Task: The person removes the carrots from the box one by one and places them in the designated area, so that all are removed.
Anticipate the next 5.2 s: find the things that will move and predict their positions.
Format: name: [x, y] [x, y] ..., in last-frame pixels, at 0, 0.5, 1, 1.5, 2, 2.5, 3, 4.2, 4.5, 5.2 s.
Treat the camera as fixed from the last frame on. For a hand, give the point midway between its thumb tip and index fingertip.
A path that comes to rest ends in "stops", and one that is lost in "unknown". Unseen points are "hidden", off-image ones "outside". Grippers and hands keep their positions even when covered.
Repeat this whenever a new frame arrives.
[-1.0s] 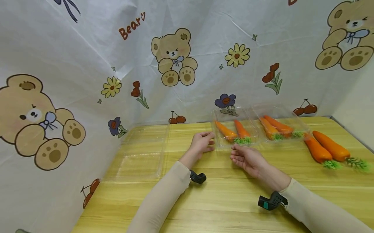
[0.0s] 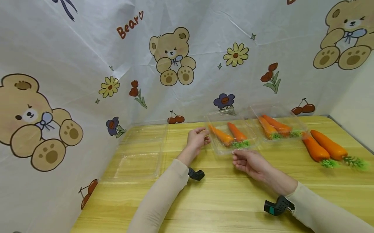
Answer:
clear plastic clamshell box: [229, 132] [225, 134] [223, 136] [220, 137] [219, 138] [219, 141] stops
dark orange toy carrot: [236, 132] [232, 133] [227, 134] [224, 134] [222, 135] [220, 136] [218, 138] [214, 139] stops
light orange toy carrot: [221, 135] [218, 138] [216, 140] [214, 143] [213, 144] [214, 147] [216, 150] [213, 151] stops
left hand: [211, 129] [206, 133] [204, 139] [203, 142] [197, 141] [192, 142] [194, 148] [192, 153] stops
right hand: [236, 153] [238, 154] [239, 155] [236, 159] [237, 159] [244, 158] [250, 158] [251, 162] stops

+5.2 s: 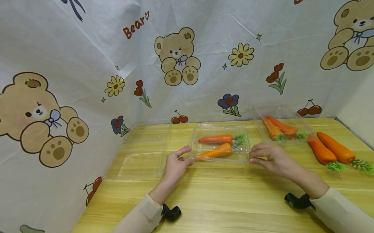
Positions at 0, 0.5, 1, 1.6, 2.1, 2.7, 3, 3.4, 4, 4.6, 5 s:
clear plastic clamshell box: [221, 142] [221, 142] [221, 142] [221, 142] [221, 142] [221, 141] [221, 140] [221, 140] [221, 136] [222, 133] [221, 131]
right hand: [253, 163] [253, 161] [253, 160] [254, 159] [255, 154] [256, 148] [257, 142] [258, 129] [255, 114] [251, 103] [249, 102]

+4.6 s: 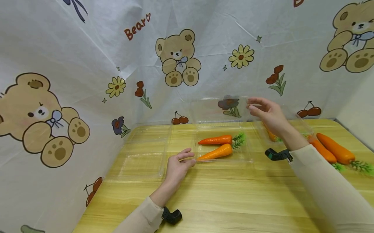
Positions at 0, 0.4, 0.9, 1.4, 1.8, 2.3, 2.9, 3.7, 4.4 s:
right hand: [251, 104] [249, 103] [247, 105] [245, 109] [245, 113] [245, 113] [230, 121] [223, 136] [223, 142]

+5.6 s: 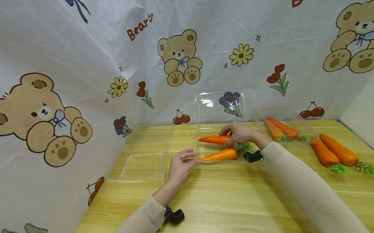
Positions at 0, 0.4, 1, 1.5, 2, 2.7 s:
dark orange toy carrot: [218, 140] [218, 135] [226, 127] [237, 122] [251, 122] [278, 124]
right hand: [225, 142] [225, 137] [231, 129] [241, 125] [256, 125] [284, 126]

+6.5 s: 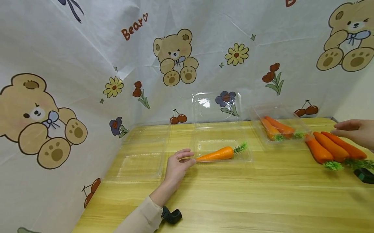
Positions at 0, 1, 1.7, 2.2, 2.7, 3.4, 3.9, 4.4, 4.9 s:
right hand: [339, 128] [282, 132] [249, 139] [235, 140] [226, 142] [222, 146] [223, 152] stops

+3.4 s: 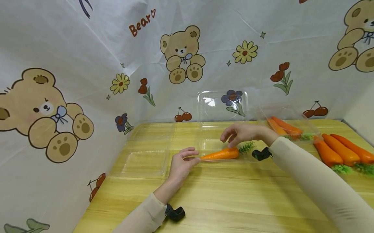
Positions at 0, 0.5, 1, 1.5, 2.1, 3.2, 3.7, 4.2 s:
light orange toy carrot: [223, 155] [223, 155] [223, 154] [222, 153] [223, 149] [247, 133] [265, 127] [286, 123]
right hand: [228, 146] [228, 152] [230, 155] [230, 154] [231, 149] [254, 135] [272, 128] [295, 124]

